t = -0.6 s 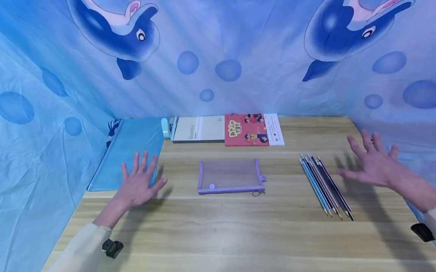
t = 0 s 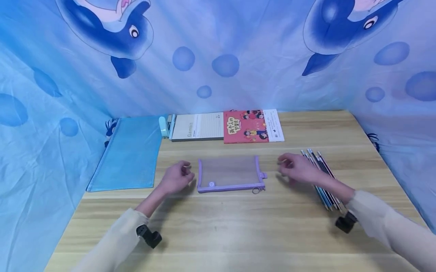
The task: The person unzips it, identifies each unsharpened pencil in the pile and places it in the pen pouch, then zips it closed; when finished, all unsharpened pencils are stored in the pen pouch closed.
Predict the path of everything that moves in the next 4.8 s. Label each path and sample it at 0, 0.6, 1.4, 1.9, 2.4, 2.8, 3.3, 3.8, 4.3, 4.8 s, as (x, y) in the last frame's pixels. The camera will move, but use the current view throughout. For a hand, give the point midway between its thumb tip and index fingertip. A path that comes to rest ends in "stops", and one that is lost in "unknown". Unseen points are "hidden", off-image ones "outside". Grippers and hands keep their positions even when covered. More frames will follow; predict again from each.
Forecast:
left hand: (186, 171) (200, 177) (202, 175) (257, 197) (261, 191) (261, 195) (266, 190) (267, 188) (261, 187) (255, 187)
right hand: (277, 167) (257, 167) (258, 164) (260, 164) (260, 164) (259, 165) (260, 166) (260, 166) (260, 166) (257, 169)

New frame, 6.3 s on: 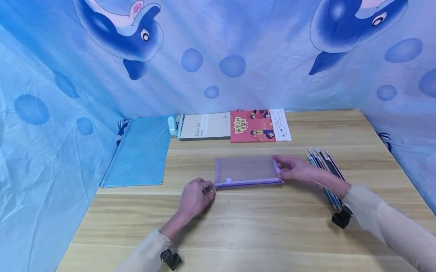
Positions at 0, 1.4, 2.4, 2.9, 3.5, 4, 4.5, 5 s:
purple mesh pen pouch: (247, 172) (238, 175) (232, 180) stops
dark pencil with pale stripes: hidden hidden hidden hidden hidden (322, 176) (321, 166) (290, 160)
left hand: (210, 192) (241, 181) (231, 175) (230, 175) (231, 175) (231, 175) (231, 174) (229, 170)
right hand: (273, 167) (280, 159) (320, 170) (321, 171) (319, 171) (316, 172) (315, 161) (291, 153)

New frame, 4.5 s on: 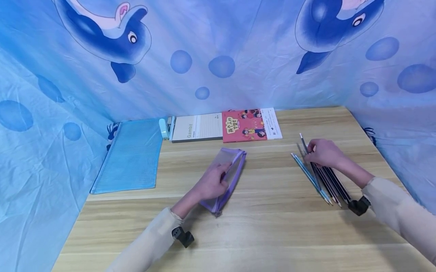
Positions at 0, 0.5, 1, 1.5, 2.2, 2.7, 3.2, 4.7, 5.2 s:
dark pencil with pale stripes: (311, 162) (282, 157) (250, 164) (237, 168) hidden hidden hidden hidden hidden
yellow pencil: hidden hidden hidden hidden hidden hidden hidden (320, 168) (292, 156)
left hand: (224, 174) (222, 170) (224, 167) stops
right hand: (305, 158) (282, 151) (250, 159) (236, 167) (243, 161) (297, 157) (317, 167) (314, 163) (290, 153)

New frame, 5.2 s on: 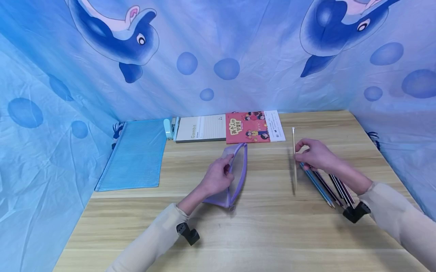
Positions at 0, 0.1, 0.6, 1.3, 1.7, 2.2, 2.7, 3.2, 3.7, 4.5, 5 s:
yellow pencil: (295, 158) (288, 159) (257, 162) (240, 169) (238, 171) hidden hidden hidden hidden hidden hidden
black pencil: hidden hidden (330, 174) (330, 174) (330, 174) (330, 174) (330, 174) (330, 174) (332, 176) (328, 175) (305, 164)
right hand: (293, 155) (287, 155) (256, 159) (238, 170) (238, 171) (259, 162) (299, 157) (325, 169) (327, 171) (322, 171) (302, 163)

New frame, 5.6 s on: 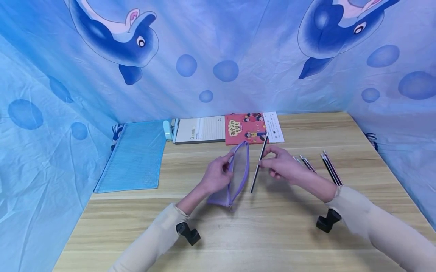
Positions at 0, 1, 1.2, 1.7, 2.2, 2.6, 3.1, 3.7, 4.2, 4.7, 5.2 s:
black pencil: (259, 164) (236, 174) hidden hidden hidden hidden hidden hidden hidden hidden hidden
black and white striped pencil: (334, 175) (334, 175) (334, 175) (334, 175) (334, 175) (334, 175) (335, 182) (334, 180) (337, 180) (338, 183) (333, 174)
right hand: (259, 162) (238, 171) (241, 169) (291, 156) (325, 162) (326, 165) (322, 166) (320, 163) (324, 161) (325, 163) (316, 152)

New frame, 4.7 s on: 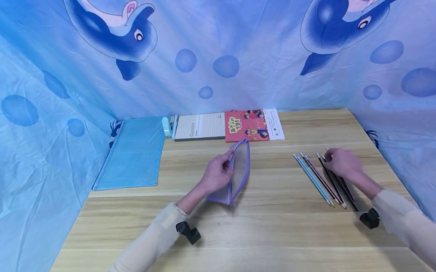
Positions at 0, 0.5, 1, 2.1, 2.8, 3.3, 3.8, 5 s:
black and white striped pencil: (341, 182) (336, 173) (303, 169) (242, 166) hidden hidden hidden hidden
right hand: (326, 161) (317, 150) (298, 143) (246, 141) (246, 144) (289, 145) (334, 159) (332, 162)

